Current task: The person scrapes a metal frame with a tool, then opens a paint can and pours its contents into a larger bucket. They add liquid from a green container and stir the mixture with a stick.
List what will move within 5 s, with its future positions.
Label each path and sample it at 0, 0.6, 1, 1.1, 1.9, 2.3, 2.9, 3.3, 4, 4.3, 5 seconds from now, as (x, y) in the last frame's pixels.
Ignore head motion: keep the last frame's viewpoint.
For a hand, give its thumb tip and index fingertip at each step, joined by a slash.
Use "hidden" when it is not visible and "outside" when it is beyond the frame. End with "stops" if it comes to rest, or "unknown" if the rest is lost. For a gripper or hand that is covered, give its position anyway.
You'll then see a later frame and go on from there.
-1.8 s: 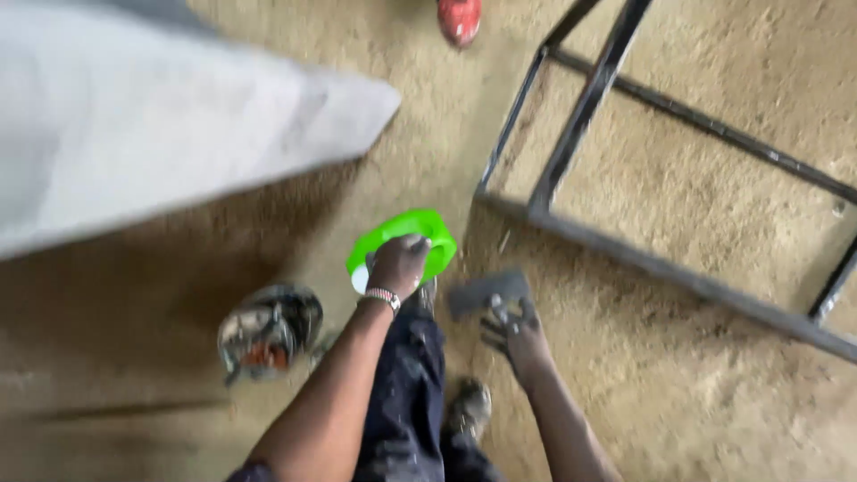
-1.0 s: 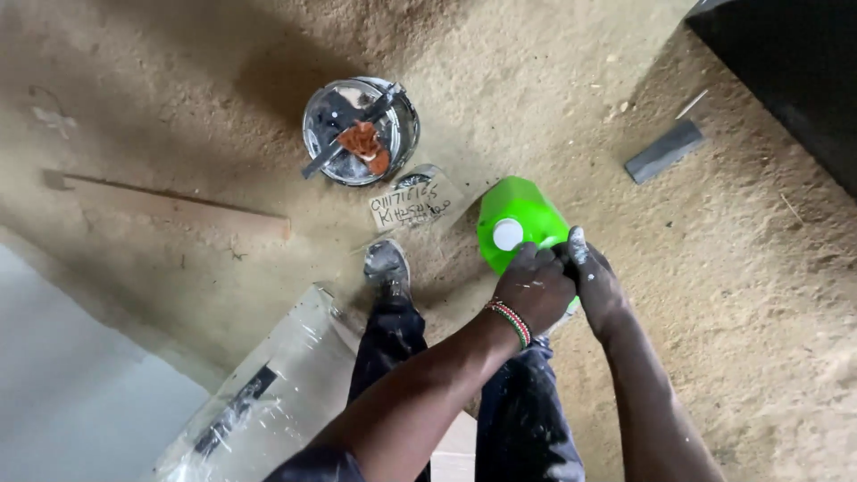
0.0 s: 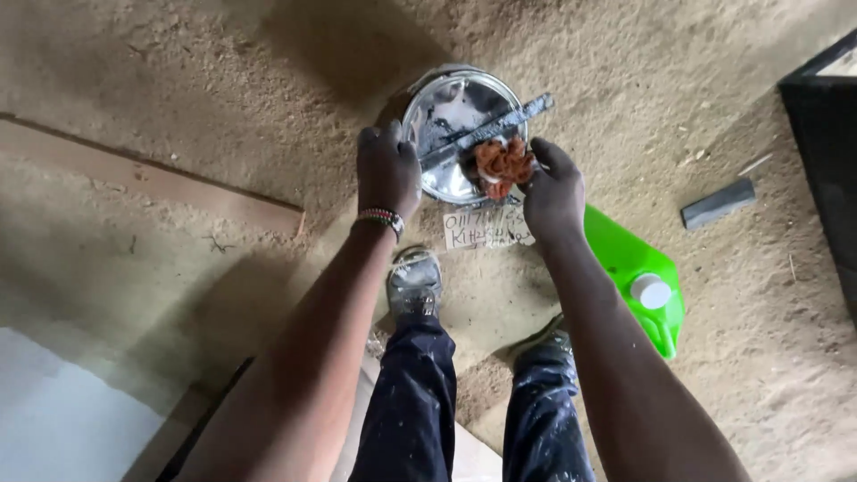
green plastic jug with white cap: (632, 278) (632, 278) (632, 278) (632, 278) (632, 278) (632, 278) (632, 278) (632, 278) (620, 290) (654, 315) (660, 320)
round metal lid with stick and orange rag: (465, 138) (422, 165) (314, 204) stops
large black paint bucket: (459, 126) (459, 126) (459, 126) (459, 126) (459, 126) (459, 126) (471, 141) (532, 203) (534, 212) stops
small white and blue paint can: (401, 219) (401, 219) (401, 219) (401, 219) (401, 219) (401, 219) (401, 219) (401, 219) (401, 219) (401, 219) (432, 270)
cardboard label with handwriting: (485, 226) (485, 226) (485, 226) (485, 226) (485, 226) (500, 230) (426, 257) (426, 257) (426, 257) (426, 257) (452, 280)
left hand: (403, 143)/(403, 140) (362, 163)/(361, 149) (275, 222)/(272, 214) (275, 214)/(276, 211) (449, 246)/(440, 216) (465, 236)/(465, 223) (418, 200)/(413, 177) (489, 203)/(479, 172) (617, 357)/(604, 312) (553, 317)/(527, 290) (444, 299)/(409, 259)
right hand: (535, 161)/(537, 143) (495, 181)/(495, 185) (372, 211)/(367, 207) (364, 212)/(359, 207) (511, 274)/(524, 265) (521, 234)/(522, 231) (510, 171)/(544, 139) (546, 264)/(576, 244) (638, 324)/(648, 323) (669, 352)/(679, 351) (494, 328)/(501, 305)

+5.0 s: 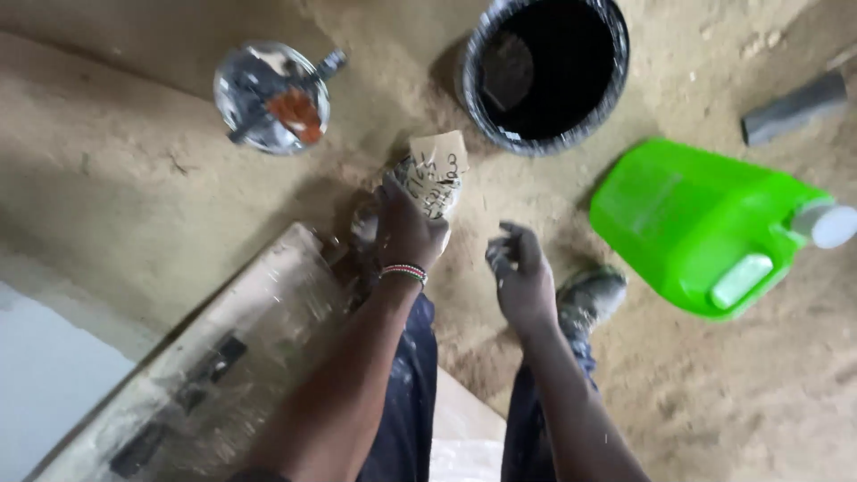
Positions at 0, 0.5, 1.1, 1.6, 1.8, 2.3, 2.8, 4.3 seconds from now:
small white and blue paint can: (418, 187) (519, 219) (548, 274) (570, 290) (582, 289) (593, 291) (595, 284) (615, 368)
cardboard label with handwriting: (431, 175) (519, 207) (610, 284) (630, 323) (653, 330) (658, 333) (680, 328) (692, 463)
clear plastic wrapping tape: hidden (521, 315) (565, 319) (576, 340) (601, 345) (624, 324) (610, 321) (654, 390)
left hand: (432, 224)/(389, 173) (507, 259)/(470, 214) (585, 316)/(488, 270) (590, 344)/(517, 265) (599, 358)/(536, 269) (603, 364)/(539, 279) (622, 348)/(556, 278) (641, 363)/(640, 345)
right hand: (491, 253)/(501, 226) (521, 267)/(547, 242) (554, 308)/(554, 334) (581, 338)/(584, 380) (603, 344)/(596, 377) (635, 319)/(619, 312) (605, 325)/(604, 348) (656, 376)/(631, 351)

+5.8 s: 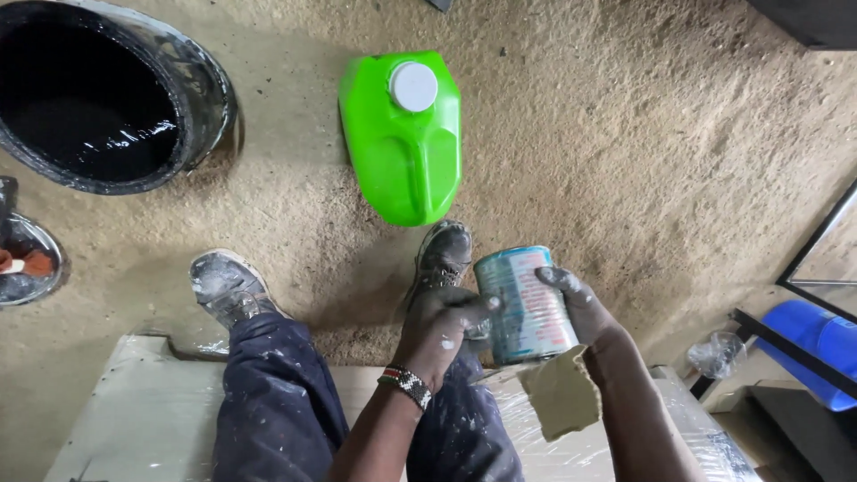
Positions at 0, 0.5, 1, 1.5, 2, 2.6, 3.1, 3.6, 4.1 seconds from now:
small white and blue paint can: (524, 305) (531, 304) (504, 304) (492, 294) (483, 279) (474, 282) (481, 290) (465, 285) (466, 274)
cardboard label with handwriting: (560, 392) (563, 386) (506, 387) (508, 366) (486, 341) (476, 351) (481, 362) (471, 351) (475, 325)
clear plastic wrapping tape: (479, 319) (481, 318) (460, 286) (450, 279) (439, 270) (427, 282) (432, 282) (422, 275) (433, 281)
left hand: (505, 302)/(498, 308) (491, 281)/(496, 288) (495, 288)/(491, 299) (477, 277)/(475, 266) (469, 273)/(461, 286) (429, 277)/(431, 279) (488, 286)/(471, 266) (453, 261)/(449, 290) (453, 282)/(448, 292)
right hand: (544, 276)/(518, 279) (542, 273)/(504, 280) (507, 283)/(502, 265) (499, 264)/(471, 282) (484, 247)/(462, 256) (477, 258)/(468, 260) (481, 255)/(451, 279) (465, 254)/(448, 258) (454, 253)/(475, 246)

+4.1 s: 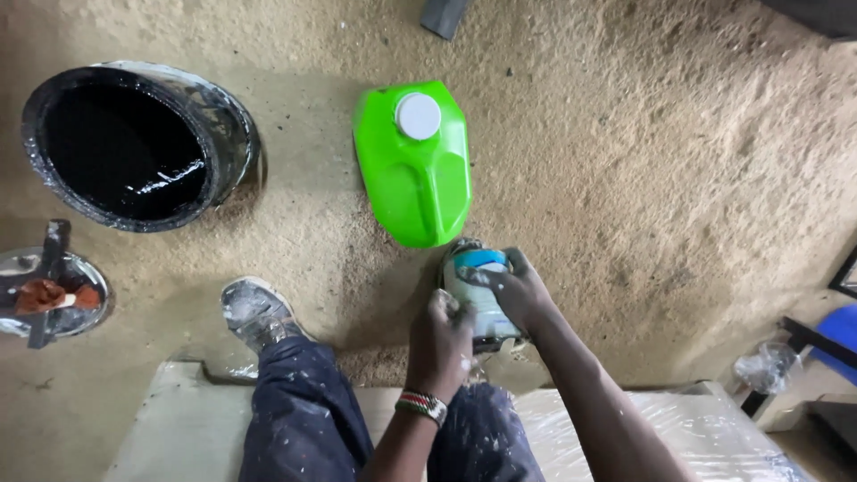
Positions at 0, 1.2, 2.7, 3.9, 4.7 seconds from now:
small white and blue paint can: (482, 295) (508, 214) (592, 260) (592, 185) (599, 86)
cardboard label with handwriting: (493, 347) (568, 239) (611, 303) (650, 163) (781, 273)
clear plastic wrapping tape: (449, 304) (540, 204) (619, 252) (647, 83) (706, 129)
left hand: (469, 304)/(464, 314) (561, 266)/(567, 262) (582, 302)/(576, 221) (580, 224)/(590, 139) (647, 147)/(542, 39)
right hand: (469, 274)/(490, 266) (537, 235)/(525, 235) (598, 259)/(591, 265) (622, 119)/(631, 105) (575, 150)/(653, 42)

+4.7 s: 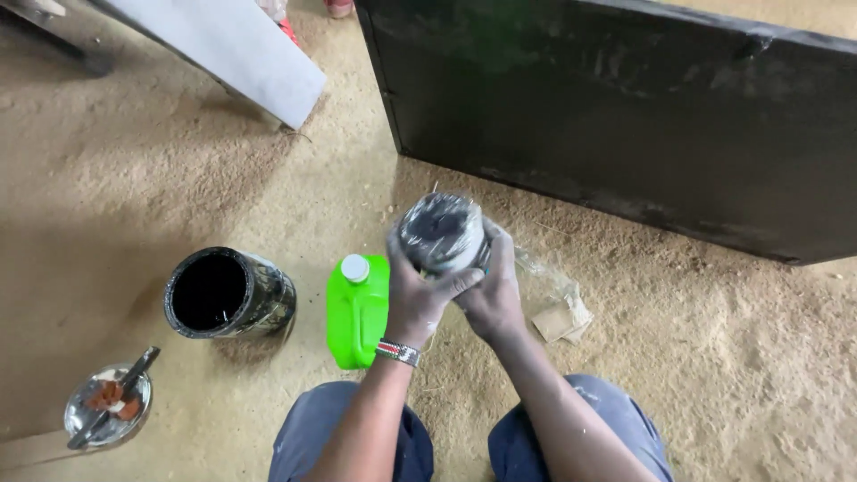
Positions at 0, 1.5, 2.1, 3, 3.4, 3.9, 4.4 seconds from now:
small white and blue paint can: (446, 237) (411, 233) (372, 229) (454, 225) (480, 233) (472, 232) (488, 244)
clear plastic wrapping tape: (536, 268) (484, 243) (479, 226) (458, 219) (483, 224) (474, 221) (490, 222)
left hand: (479, 270)/(412, 215) (439, 260)/(396, 209) (391, 265)/(356, 211) (493, 272)/(420, 215) (490, 277)/(440, 216) (497, 269)/(436, 210) (491, 231)/(473, 212)
right hand: (441, 277)/(481, 217) (504, 232)/(503, 232) (512, 240)/(502, 261) (511, 214)/(457, 214) (505, 228)/(491, 231) (475, 236)/(489, 222) (492, 248)/(496, 210)

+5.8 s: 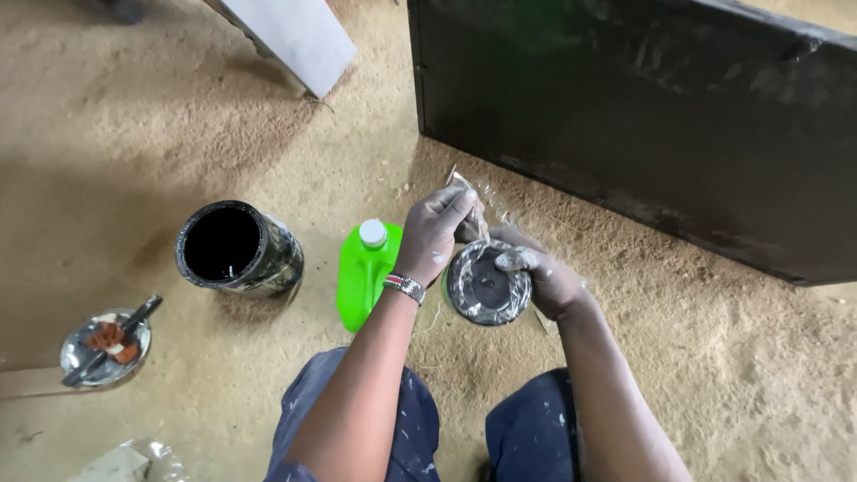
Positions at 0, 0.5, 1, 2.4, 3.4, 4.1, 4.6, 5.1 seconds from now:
small white and blue paint can: (487, 281) (487, 261) (492, 269) (460, 218) (521, 213) (528, 216) (506, 232) (513, 210)
clear plastic wrapping tape: (471, 214) (476, 178) (465, 203) (487, 242) (498, 262) (501, 232) (461, 212) (461, 200)
left hand: (477, 191)/(481, 213) (442, 211)/(451, 230) (482, 240)/(480, 235) (442, 202)/(427, 211) (495, 189)/(495, 194) (507, 241)/(504, 242) (455, 187)/(448, 196) (441, 187)/(435, 193)
right hand: (500, 267)/(476, 234) (511, 246)/(489, 221) (499, 246)/(487, 230) (510, 252)/(505, 249) (481, 245)/(538, 190) (508, 254)/(550, 201) (488, 270)/(518, 199) (504, 232)/(540, 178)

